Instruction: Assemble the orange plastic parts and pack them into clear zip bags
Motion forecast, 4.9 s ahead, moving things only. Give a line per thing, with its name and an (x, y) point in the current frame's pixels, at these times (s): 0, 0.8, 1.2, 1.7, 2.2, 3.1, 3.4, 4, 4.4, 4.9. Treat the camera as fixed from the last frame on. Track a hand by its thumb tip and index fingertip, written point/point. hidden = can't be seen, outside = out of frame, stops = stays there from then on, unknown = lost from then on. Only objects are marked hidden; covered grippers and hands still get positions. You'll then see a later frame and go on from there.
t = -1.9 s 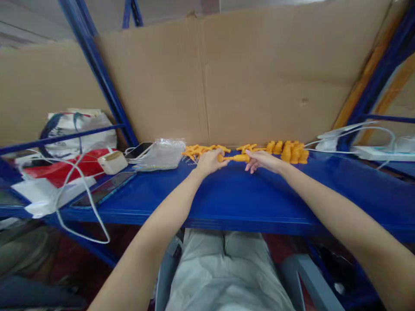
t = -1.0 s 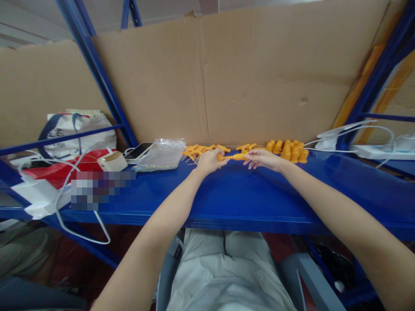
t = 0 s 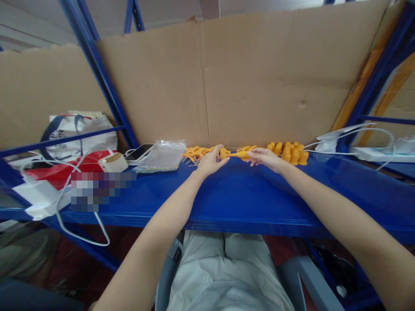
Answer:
orange T-shaped corkscrew handle: hidden hidden hidden (222, 162) (223, 166) (224, 164) (227, 169) (230, 172) stops
orange bell-shaped sleeve: hidden hidden hidden hidden hidden hidden (286, 158) (259, 164) (257, 161) (256, 163)
left hand: (226, 158)/(223, 148) (220, 165)/(220, 161) (216, 164)/(216, 165) (217, 149)/(217, 150) (223, 161)/(222, 160) (224, 164)/(221, 166) (226, 166)/(221, 170) (227, 168)/(229, 170) stops
right hand: (245, 152)/(245, 155) (240, 152)/(239, 150) (239, 157)/(236, 152) (242, 156)/(240, 153) (242, 157)/(247, 150) (269, 151)/(273, 141) (278, 157)/(282, 154) (257, 161)/(258, 160) (254, 162)/(255, 160) (265, 154)/(260, 151)

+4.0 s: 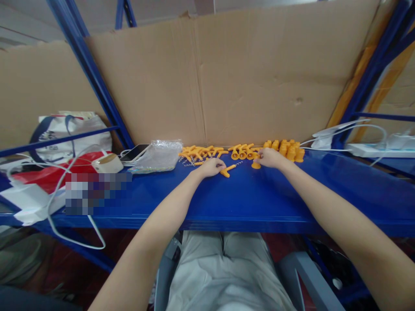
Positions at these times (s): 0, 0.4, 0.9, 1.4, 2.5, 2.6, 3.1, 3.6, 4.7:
orange T-shaped corkscrew handle: (227, 171) (227, 171) (227, 171) (228, 171) (228, 171) (227, 171) (227, 170) (221, 171) (221, 162)
orange bell-shaped sleeve: (256, 162) (254, 159) (253, 161) (253, 161) (253, 161) (253, 161) (253, 161) (251, 160) (241, 160)
left hand: (223, 167)/(226, 169) (222, 167)/(225, 169) (222, 167)/(225, 169) (223, 167)/(225, 170) (222, 167)/(225, 170) (222, 167)/(225, 170) (229, 169)/(224, 170) (220, 173)/(217, 171) (222, 165)/(222, 159)
right hand: (253, 159)/(255, 159) (251, 161)/(252, 159) (261, 152)/(257, 149) (258, 158)/(254, 154) (257, 155)/(255, 150) (257, 156)/(254, 150) (256, 146)/(257, 149) (245, 166)/(250, 165) (240, 163)/(232, 158)

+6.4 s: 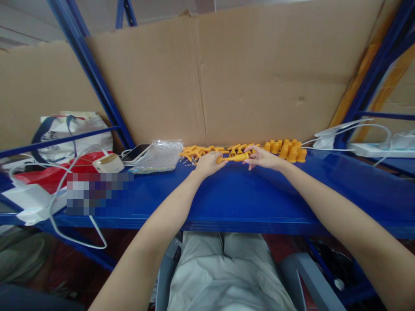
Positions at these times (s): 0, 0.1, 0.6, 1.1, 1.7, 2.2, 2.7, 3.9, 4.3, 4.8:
orange T-shaped corkscrew handle: (222, 160) (222, 160) (223, 160) (223, 160) (222, 159) (222, 159) (238, 138) hidden hidden hidden
orange bell-shaped sleeve: (241, 157) (240, 159) (242, 159) (240, 159) (240, 157) (239, 157) (255, 141) hidden hidden hidden
left hand: (226, 161)/(222, 159) (227, 161)/(222, 159) (226, 161)/(221, 159) (226, 161)/(220, 160) (226, 160)/(221, 158) (226, 159)/(221, 158) (218, 155)/(219, 147) (215, 162)/(213, 160) (220, 163)/(222, 160) (215, 157)/(218, 157)
right hand: (242, 161)/(242, 153) (242, 160)/(245, 157) (243, 164)/(244, 158) (241, 158)/(240, 160) (242, 150)/(243, 159) (240, 157)/(240, 158) (249, 141)/(256, 140) (223, 154)/(224, 148) (225, 154)/(223, 148) (227, 154)/(225, 151)

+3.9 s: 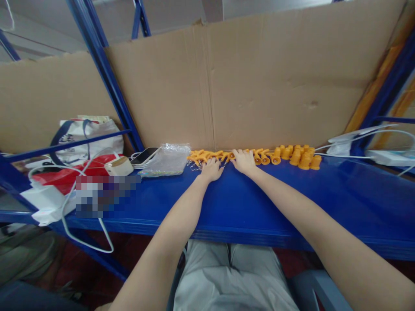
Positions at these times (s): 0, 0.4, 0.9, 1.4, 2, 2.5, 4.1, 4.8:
left hand: (222, 167)/(221, 165) (228, 167)/(230, 165) (222, 162)/(226, 162) (220, 159)/(221, 155) (215, 151)/(216, 146) unknown
right hand: (231, 159)/(232, 153) (233, 159)/(231, 153) (236, 159)/(232, 155) (236, 160)/(235, 157) (236, 160)/(239, 157) (238, 162)/(238, 156) (250, 159)/(244, 153) (276, 152)/(273, 148)

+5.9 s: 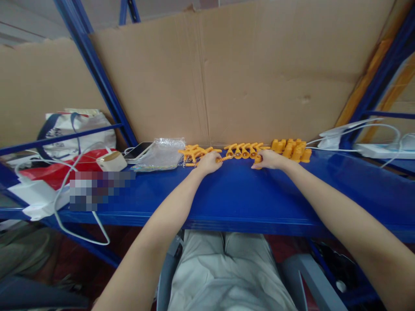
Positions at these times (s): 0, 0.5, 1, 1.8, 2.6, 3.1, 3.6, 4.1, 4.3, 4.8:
orange bell-shaped sleeve: (258, 159) (247, 158) (248, 157) (249, 156) (243, 160) stops
right hand: (253, 167)/(257, 163) (247, 161)/(247, 156) (249, 160)/(248, 156) (251, 157)/(246, 153) (242, 162)/(236, 158) (242, 163)/(236, 153) (243, 152)/(243, 155) (244, 149)/(247, 161) (244, 155)/(243, 157) (244, 152)/(244, 159)

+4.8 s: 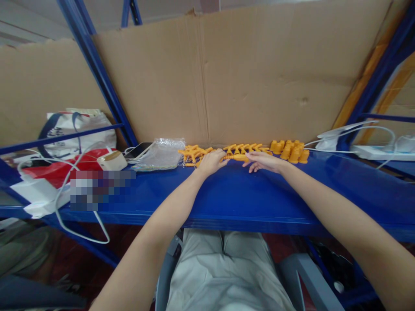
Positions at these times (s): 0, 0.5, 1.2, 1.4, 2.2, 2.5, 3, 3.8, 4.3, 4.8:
orange T-shaped corkscrew handle: (226, 158) (227, 157) (227, 157) (227, 157) (249, 135) (262, 135) (257, 143) stops
orange bell-shaped sleeve: (241, 157) (243, 157) (242, 157) (243, 157) (264, 139) (271, 142) (266, 150) stops
orange T-shaped corkscrew handle: hidden hidden hidden hidden hidden (214, 152) (214, 152) (215, 155) (218, 163) (222, 163)
orange bell-shaped sleeve: hidden hidden hidden hidden hidden hidden hidden (295, 157) (283, 162) (260, 165)
left hand: (227, 159)/(226, 159) (228, 159)/(226, 159) (227, 159)/(226, 159) (228, 159)/(226, 158) (221, 159)/(223, 145) (214, 164)/(213, 152) (210, 163)/(214, 157) (208, 158)/(214, 158) (214, 149)/(216, 149) (224, 163)/(220, 165)
right hand: (243, 152)/(244, 159) (245, 147)/(246, 162) (245, 155)/(244, 158) (244, 153)/(245, 160) (263, 138)/(266, 139) (265, 146)/(268, 139) (260, 151)/(263, 144) (290, 147)/(292, 145) (272, 156)/(278, 153) (255, 173)/(261, 168)

